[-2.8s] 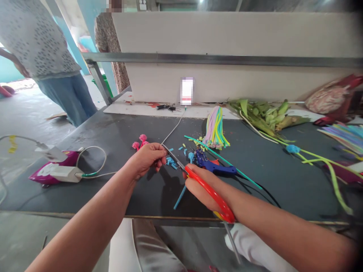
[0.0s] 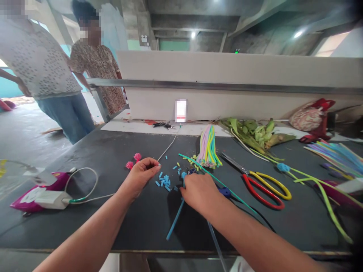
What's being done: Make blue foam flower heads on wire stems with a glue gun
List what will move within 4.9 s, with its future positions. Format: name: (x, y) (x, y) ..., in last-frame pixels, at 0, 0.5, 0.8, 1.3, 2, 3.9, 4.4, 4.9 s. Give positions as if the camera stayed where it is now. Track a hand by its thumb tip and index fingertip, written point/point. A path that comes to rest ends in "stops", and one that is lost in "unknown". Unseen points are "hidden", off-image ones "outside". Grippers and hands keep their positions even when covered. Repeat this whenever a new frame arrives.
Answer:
dark blue glue gun: (193, 172) (193, 172) (193, 172) (200, 188) (220, 165) hidden hidden (211, 190)
blue flower head on a blue stem: (181, 202) (191, 185) (188, 183) (169, 184) (172, 181) (176, 173) stops
left hand: (162, 167)/(159, 168) (168, 175)/(166, 173) (187, 171)/(184, 175) (177, 174)/(171, 175) (176, 173)/(170, 173) (182, 175)/(175, 176) stops
right hand: (183, 187)/(187, 190) (193, 179)/(189, 184) (186, 174)/(183, 177) (220, 193)/(208, 182) (217, 175)/(209, 172) unknown

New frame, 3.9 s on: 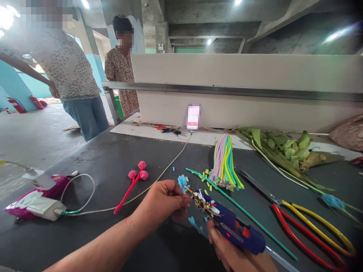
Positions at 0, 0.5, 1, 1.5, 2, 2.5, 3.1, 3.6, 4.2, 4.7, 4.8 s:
dark blue glue gun: hidden hidden (229, 224) (242, 219) (242, 208) (248, 203) (254, 197) (239, 201) (243, 203) (240, 204) (240, 205)
blue flower head on a blue stem: (184, 196) (185, 197) (184, 196) (181, 193) (194, 213) (215, 221) (226, 211) (222, 219) (224, 217) (222, 220) (222, 221)
left hand: (192, 200)/(183, 200) (193, 201)/(184, 202) (192, 201)/(183, 201) (189, 192)/(179, 195) (202, 205)/(196, 214) (223, 218)/(212, 225) (178, 187)/(177, 186) (167, 193)/(170, 196) (198, 222)/(203, 224) (218, 221)/(220, 229) (215, 222)/(220, 231)

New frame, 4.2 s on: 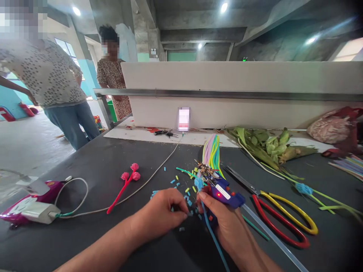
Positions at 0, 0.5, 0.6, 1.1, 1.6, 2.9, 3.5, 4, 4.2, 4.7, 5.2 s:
dark blue glue gun: (221, 193) (219, 194) (218, 195) (215, 195) hidden (213, 197) (213, 197) (214, 198) (216, 198) (215, 200) (218, 197)
blue flower head on a blue stem: (203, 206) (201, 208) (201, 209) (198, 209) (197, 210) (195, 212) (194, 212) (194, 213) (198, 213) (196, 211) (198, 209)
left hand: (182, 212)/(186, 214) (197, 209)/(199, 215) (195, 210)/(198, 216) (185, 205)/(183, 203) (187, 194)/(182, 195) (185, 192)/(180, 190) (186, 192)/(182, 185) (188, 194)/(186, 184) (178, 184)/(180, 178) (180, 185)/(180, 188) (195, 200)/(190, 204)
right hand: (203, 192)/(201, 198) (201, 196)/(199, 203) (200, 196)/(199, 205) (197, 197)/(196, 207) unknown

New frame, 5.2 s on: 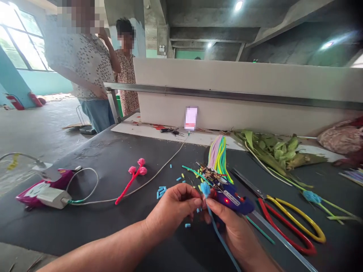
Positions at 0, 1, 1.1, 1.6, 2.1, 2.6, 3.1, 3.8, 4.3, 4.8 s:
dark blue glue gun: (229, 197) (224, 205) (223, 206) (228, 199) (223, 197) (223, 202) (231, 193) (233, 193) (227, 196) (225, 197)
blue flower head on a blue stem: (208, 207) (203, 211) (203, 211) (208, 210) (203, 208) (200, 200) (211, 200) (213, 200) (204, 199) (193, 199)
left hand: (206, 198)/(199, 202) (196, 194)/(186, 193) (197, 195)/(187, 194) (200, 201)/(197, 195) (203, 201)/(197, 207) (202, 197)/(194, 199) (161, 185)/(163, 189) (163, 192)/(169, 196) (203, 196)/(201, 196) (198, 189)/(190, 195)
right hand: (209, 198)/(206, 200) (202, 204)/(199, 209) (201, 204)/(199, 213) (208, 201)/(205, 210) (202, 198)/(202, 207) (200, 200)/(200, 211) (210, 194)/(209, 192) (213, 196)/(210, 195) (205, 198)/(203, 202) (206, 197)/(203, 192)

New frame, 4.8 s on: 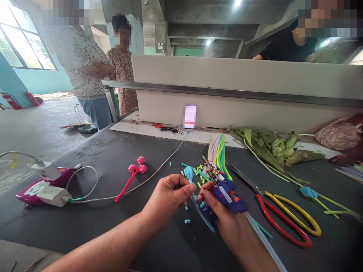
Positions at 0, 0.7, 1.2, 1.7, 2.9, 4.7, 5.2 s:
dark blue glue gun: (225, 193) (216, 212) (215, 208) (214, 207) (227, 194) (227, 195) (215, 197)
blue flower head on a blue stem: (193, 195) (182, 184) (182, 185) (183, 185) (193, 194) (204, 202) (197, 195)
left hand: (198, 186)/(190, 192) (183, 181)/(179, 186) (184, 182)/(178, 187) (182, 182)/(178, 188) (199, 194)/(192, 199) (189, 190)/(190, 195) (189, 182)/(189, 188)
right hand: (206, 194)/(203, 189) (192, 207)/(197, 219) (194, 205)/(197, 215) (193, 206)/(199, 220) (209, 190)/(204, 187) (205, 194)/(202, 194) (199, 198)/(199, 196)

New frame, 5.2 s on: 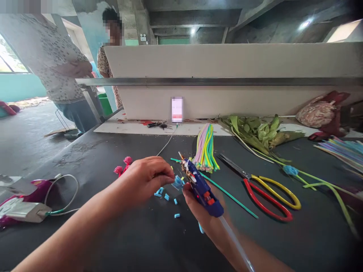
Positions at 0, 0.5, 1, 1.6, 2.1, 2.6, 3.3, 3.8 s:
dark blue glue gun: (200, 188) (197, 193) (196, 194) (208, 189) (211, 186) (210, 187) (214, 184) (210, 183)
blue flower head on a blue stem: (183, 189) (181, 189) (179, 190) (189, 194) (187, 197) (187, 195) (192, 192) (189, 194)
left hand: (172, 177)/(172, 184) (171, 184)/(174, 190) (170, 186)/(173, 190) (174, 200)/(185, 180) (186, 201)/(181, 187) (184, 194)/(177, 177) (176, 183)/(180, 184) (186, 190)/(188, 193)
right hand: (185, 191)/(186, 189) (185, 196)/(188, 202) (186, 195)/(190, 203) (189, 194)/(187, 194) (189, 191)/(186, 189) (187, 192)/(187, 191) (194, 186)/(193, 183) (191, 188)/(189, 187)

